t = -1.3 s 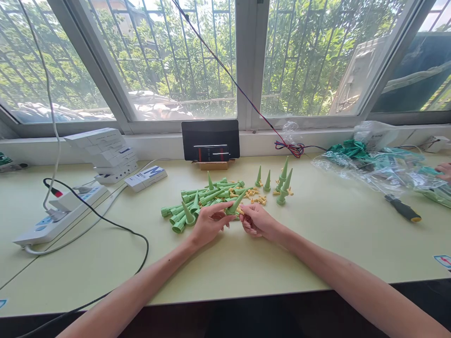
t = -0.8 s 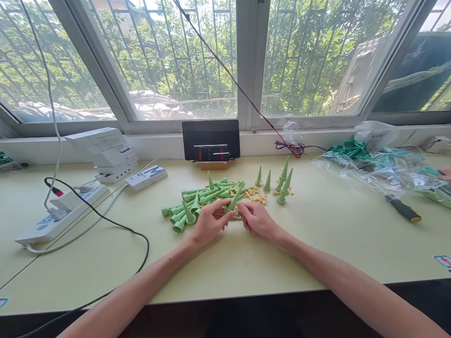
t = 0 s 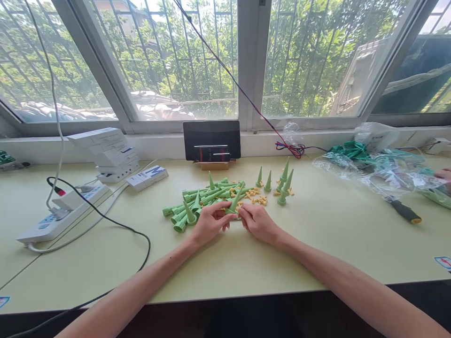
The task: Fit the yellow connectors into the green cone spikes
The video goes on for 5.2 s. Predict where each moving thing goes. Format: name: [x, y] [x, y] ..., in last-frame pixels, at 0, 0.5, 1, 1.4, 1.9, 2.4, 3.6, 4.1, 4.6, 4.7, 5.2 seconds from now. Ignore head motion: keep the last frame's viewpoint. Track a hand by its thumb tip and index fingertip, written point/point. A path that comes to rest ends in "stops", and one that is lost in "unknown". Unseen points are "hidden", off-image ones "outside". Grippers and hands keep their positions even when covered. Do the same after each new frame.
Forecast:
left hand: [236, 216]/[236, 205] [236, 215]/[235, 204] [236, 214]/[237, 203] [236, 211]/[237, 203] [237, 215]/[238, 205] [237, 217]/[237, 206] [238, 214]/[239, 205] [242, 221]/[241, 213] [242, 222]/[240, 215] [242, 222]/[239, 216] [239, 214]/[238, 211]
right hand: [239, 209]/[247, 222] [238, 207]/[241, 219] [241, 199]/[243, 215] [242, 205]/[246, 215] [242, 208]/[252, 218] [242, 205]/[248, 220] [237, 212]/[245, 219] [238, 216]/[245, 225] [240, 216]/[243, 226] [240, 216]/[244, 226] [237, 214]/[247, 222]

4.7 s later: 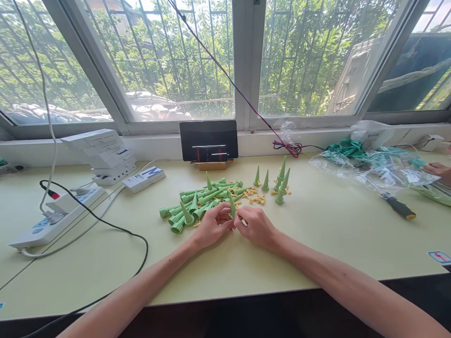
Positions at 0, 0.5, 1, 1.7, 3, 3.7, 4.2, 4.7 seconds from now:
green cone spike: [233, 207] [230, 203] [237, 211] [242, 219] [239, 221] stops
small yellow connector: [237, 215] [237, 212] [243, 217] [246, 227] stops
small yellow connector: hidden hidden hidden hidden [249, 200] [237, 204] [233, 209] [232, 208]
left hand: [240, 222]/[237, 217] [236, 214]/[236, 211] [240, 220]/[237, 209] [243, 225]/[237, 224] [231, 210]/[228, 224] [231, 209]/[229, 219] stops
right hand: [238, 216]/[242, 226] [235, 214]/[245, 221] [250, 192]/[257, 205] [249, 193]/[258, 205] [252, 200]/[251, 205] [240, 205]/[239, 209] [234, 213]/[233, 215] [234, 213]/[231, 214]

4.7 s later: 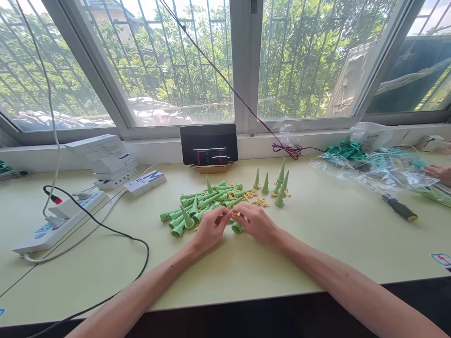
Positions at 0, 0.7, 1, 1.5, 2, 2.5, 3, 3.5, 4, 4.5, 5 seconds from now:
green cone spike: [237, 226] [237, 226] [237, 226] [237, 226] [237, 226] [240, 225] [239, 222] [239, 223] [239, 224] [238, 224] [230, 207]
small yellow connector: [246, 227] [246, 227] [246, 227] [246, 227] [246, 227] [246, 228] [247, 228] [246, 230] [245, 230] [243, 227] [236, 213]
small yellow connector: [232, 211] [232, 212] [232, 211] [232, 211] [238, 206] [235, 209] [236, 208] [238, 206] [238, 205] [235, 208] [244, 198]
left hand: [232, 213]/[230, 222] [231, 213]/[231, 221] [231, 214]/[230, 221] [231, 214]/[230, 221] [234, 216]/[232, 222] [237, 223]/[231, 228] [239, 228]/[230, 235] [238, 230]/[231, 235] [236, 233]/[228, 233] [237, 235]/[228, 234] [235, 219]/[231, 219]
right hand: [234, 216]/[231, 218] [235, 213]/[233, 216] [236, 213]/[234, 217] [236, 213]/[233, 216] [243, 205]/[238, 209] [238, 211]/[238, 213] [239, 210]/[239, 211] [242, 205]/[241, 210] [241, 206]/[242, 212] [239, 209]/[239, 215] [246, 200]/[244, 203]

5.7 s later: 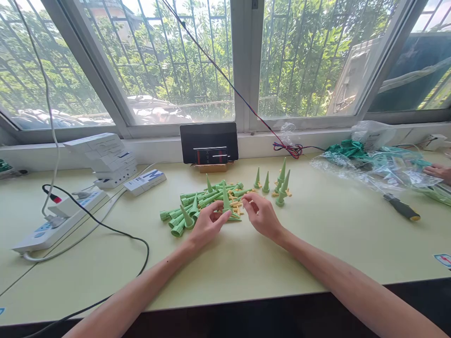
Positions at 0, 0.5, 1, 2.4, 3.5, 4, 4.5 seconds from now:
small yellow connector: [233, 207] [234, 210] [234, 211] [236, 213] stops
small yellow connector: [242, 199] [239, 203] [238, 205] stops
left hand: [232, 212]/[229, 211] [234, 214]/[233, 210] [234, 214]/[235, 209] [235, 217]/[236, 212] stops
right hand: [244, 201]/[242, 204] [240, 205]/[239, 206] [239, 207]/[238, 207] [240, 202]/[247, 219] [241, 202]/[250, 215] [239, 206]/[247, 217] [239, 203]/[246, 223]

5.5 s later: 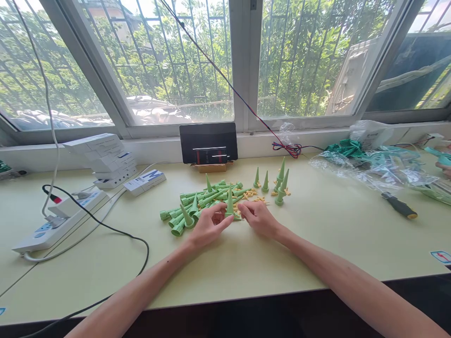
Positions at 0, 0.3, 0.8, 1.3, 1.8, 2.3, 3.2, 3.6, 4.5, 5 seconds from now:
left hand: [234, 216]/[235, 211] [235, 216]/[235, 211] [234, 216]/[234, 215] [233, 216]/[227, 221] [234, 217]/[233, 218] [235, 216]/[234, 214] [235, 218]/[236, 214] [235, 214]/[230, 215] [235, 215]/[235, 215] [235, 215]/[235, 214]
right hand: [238, 205]/[248, 219] [237, 207]/[241, 214] [236, 210]/[240, 215] [236, 210]/[245, 219] [236, 209]/[244, 223] [234, 214]/[236, 216] [237, 209]/[245, 222] [235, 212]/[238, 217] [237, 213]/[244, 220] [237, 211]/[243, 221]

